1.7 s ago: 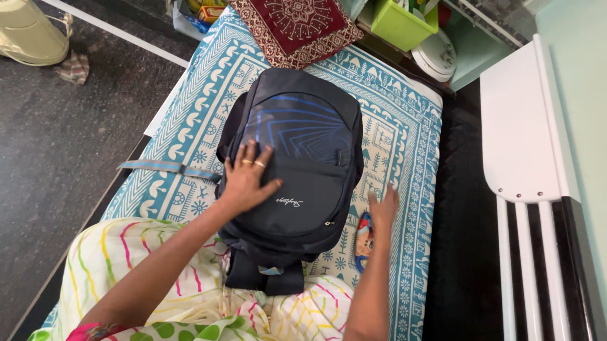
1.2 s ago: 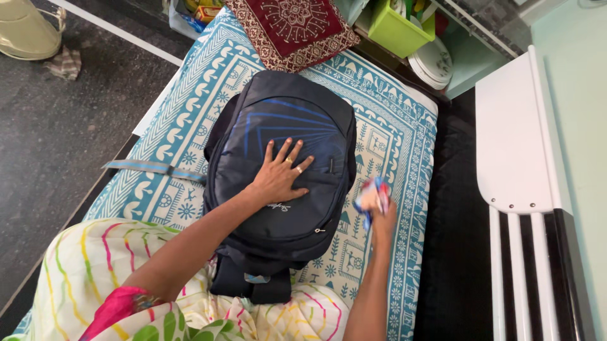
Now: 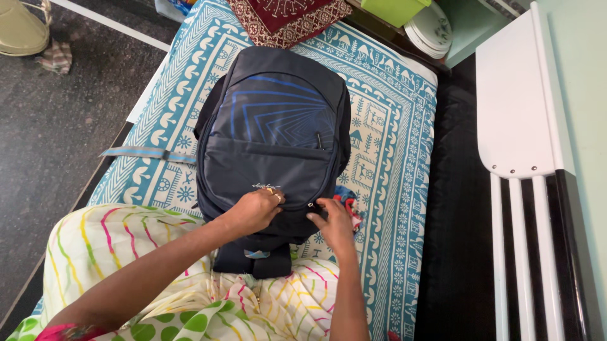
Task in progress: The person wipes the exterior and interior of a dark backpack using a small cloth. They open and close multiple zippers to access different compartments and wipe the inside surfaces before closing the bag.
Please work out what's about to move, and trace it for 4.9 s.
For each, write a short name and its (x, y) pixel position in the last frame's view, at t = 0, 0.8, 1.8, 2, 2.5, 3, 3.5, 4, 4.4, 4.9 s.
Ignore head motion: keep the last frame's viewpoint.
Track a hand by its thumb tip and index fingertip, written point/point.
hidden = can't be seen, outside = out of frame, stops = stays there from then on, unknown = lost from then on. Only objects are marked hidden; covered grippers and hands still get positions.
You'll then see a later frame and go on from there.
dark navy backpack: (273, 147) (271, 146) (271, 146) (270, 145) (272, 146) (274, 147) (271, 146) (271, 156) (273, 155) (282, 159)
small blue and red printed cloth: (347, 207) (347, 207) (347, 207) (347, 207) (347, 207) (347, 207) (347, 207) (339, 224) (345, 209) (290, 150)
left hand: (279, 211)/(281, 202) (312, 199)/(302, 182) (308, 186)/(306, 180) (309, 184)/(307, 179) (311, 181)/(309, 176) (294, 200)/(291, 184) (294, 194)/(294, 185) (269, 183)/(277, 181) (245, 156)/(239, 135) (229, 156)/(224, 148)
right hand: (310, 215)/(318, 202) (304, 216)/(308, 212) (317, 203)/(320, 199) (309, 213)/(313, 209) (252, 231)/(255, 226) (299, 220)/(300, 216) (282, 192)/(284, 182) (345, 201)/(357, 191) (355, 201)/(360, 199) (287, 168)/(304, 145)

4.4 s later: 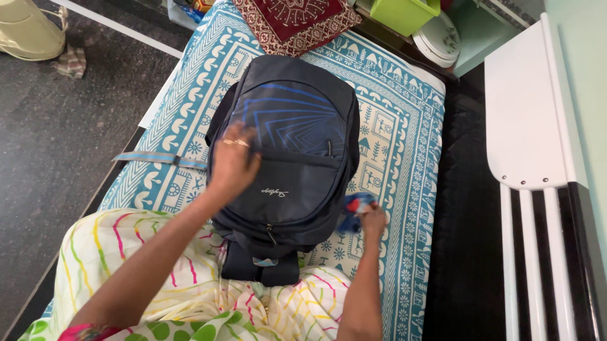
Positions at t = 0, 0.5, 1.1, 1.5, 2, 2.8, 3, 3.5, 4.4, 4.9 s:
dark navy backpack: (285, 156) (292, 161) (298, 166) (298, 167) (296, 166) (291, 156) (288, 158) (281, 157) stops
small blue and red printed cloth: (355, 212) (306, 153) (326, 89) (263, 83) (382, 167) (370, 201) (359, 188) (346, 219) (348, 194) (340, 224)
left hand: (257, 157)/(251, 136) (240, 156)/(235, 148) (250, 180)/(250, 166) (250, 184)/(246, 164) (249, 181)/(244, 162) (247, 169)/(234, 149) (247, 171)/(233, 148) (216, 157)/(214, 162) (218, 152)/(208, 140) (205, 172)/(207, 171)
right hand: (363, 204)/(369, 202) (298, 170)/(315, 148) (318, 117)/(322, 98) (286, 102)/(278, 87) (384, 167)/(388, 155) (387, 188)/(382, 189) (365, 178)/(361, 187) (347, 182)/(341, 200) (354, 187)/(351, 181) (333, 188)/(329, 190)

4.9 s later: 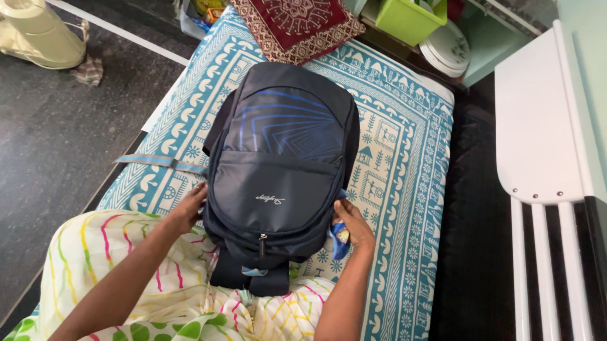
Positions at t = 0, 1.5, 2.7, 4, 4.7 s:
dark navy backpack: (282, 166) (278, 169) (305, 132) (334, 139) (323, 114)
small blue and red printed cloth: (340, 237) (341, 237) (341, 241) (354, 231) (337, 229)
left hand: (208, 184)/(211, 183) (196, 160)/(220, 171) (236, 96)/(247, 90) (288, 222)/(287, 199) (293, 161)/(270, 88)
right hand: (335, 200)/(332, 202) (345, 194)/(332, 189) (359, 208)/(355, 210) (375, 200)/(381, 189) (352, 196)/(350, 198)

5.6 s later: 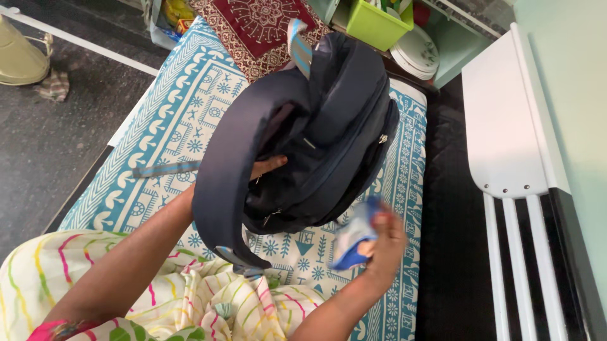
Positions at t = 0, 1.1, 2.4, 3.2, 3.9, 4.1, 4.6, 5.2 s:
dark navy backpack: (308, 142) (323, 148) (318, 147) (312, 147) (314, 145) (316, 148) (320, 141) (323, 137)
small blue and red printed cloth: (357, 239) (326, 158) (352, 173) (376, 174) (359, 166) (357, 170) (366, 231) (320, 244)
left hand: (269, 181)/(274, 126) (287, 175)/(297, 145) (218, 64)/(211, 39) (327, 120)/(311, 58) (337, 121)/(329, 68) (338, 124)/(327, 72) (334, 129)/(327, 73) (316, 149)/(282, 92)
right hand: (376, 214)/(376, 205) (316, 175)/(323, 158) (352, 154)/(362, 143) (401, 149)/(401, 152) (369, 138)/(395, 103) (371, 140)/(399, 106) (393, 186)/(384, 191) (321, 221)/(348, 203)

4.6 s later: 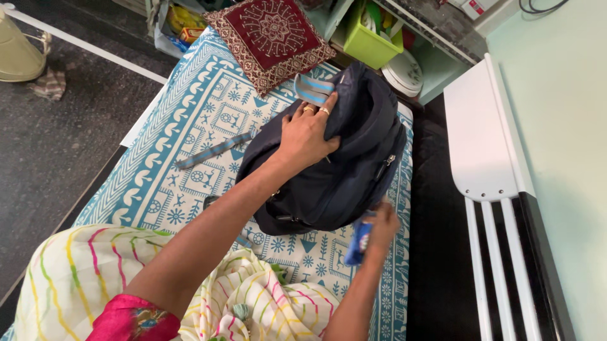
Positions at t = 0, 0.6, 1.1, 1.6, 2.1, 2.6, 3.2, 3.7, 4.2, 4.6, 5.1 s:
dark navy backpack: (322, 153) (324, 150) (326, 150) (313, 147) (290, 165) stops
small blue and red printed cloth: (360, 241) (317, 252) (316, 249) (291, 250) (265, 287) (322, 238) (329, 245) (319, 226) (350, 230) (350, 202) (375, 193)
left hand: (336, 143)/(332, 91) (321, 161)/(292, 107) (292, 168)/(270, 163) (264, 153)/(252, 162) (248, 141)/(230, 124) (258, 131)/(256, 105) (306, 136)/(273, 95) (313, 152)/(289, 92) (313, 173)/(298, 94) (312, 174)/(294, 97) (304, 178)/(298, 103)
right hand: (386, 198)/(377, 202) (318, 230)/(344, 213) (318, 215)/(336, 215) (300, 223)/(303, 223) (264, 248)/(267, 248) (325, 223)/(333, 204) (334, 220)/(340, 208) (321, 203)/(324, 179) (341, 193)/(334, 175) (353, 170)/(360, 166) (390, 161)/(390, 157)

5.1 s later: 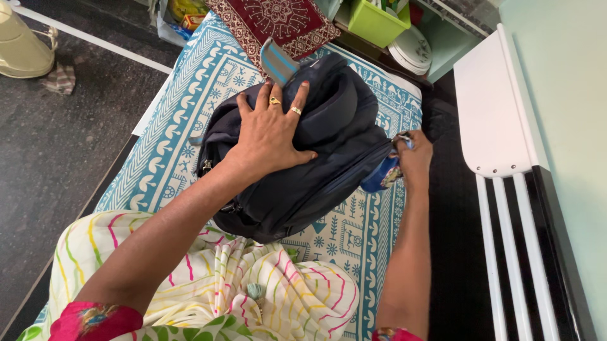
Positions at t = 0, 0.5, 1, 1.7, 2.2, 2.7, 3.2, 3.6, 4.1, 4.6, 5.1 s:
dark navy backpack: (296, 152) (296, 150) (296, 151) (299, 159) (297, 154) (289, 159) (297, 154) (288, 156) (290, 161) (285, 159) (285, 159)
small blue and red printed cloth: (384, 172) (355, 199) (355, 201) (391, 272) (403, 202) (372, 136) (247, 214) (356, 100) (295, 139) (356, 117) (339, 116)
left hand: (311, 159)/(302, 81) (313, 154)/(304, 78) (310, 152)/(302, 79) (304, 146)/(298, 76) (302, 135)/(294, 68) (297, 102)/(274, 80) (289, 95)/(272, 86) (282, 93)/(267, 85) (282, 94)/(266, 84) (285, 94)/(274, 81) (281, 97)/(277, 89)
right hand: (398, 139)/(399, 135) (370, 157)/(365, 153) (362, 162)/(366, 153) (392, 241)/(381, 224) (437, 186)/(445, 181) (370, 149)/(385, 138) (261, 237)/(249, 223) (350, 113)/(355, 97) (310, 149)/(291, 136) (362, 132)/(352, 106) (349, 127)/(344, 109)

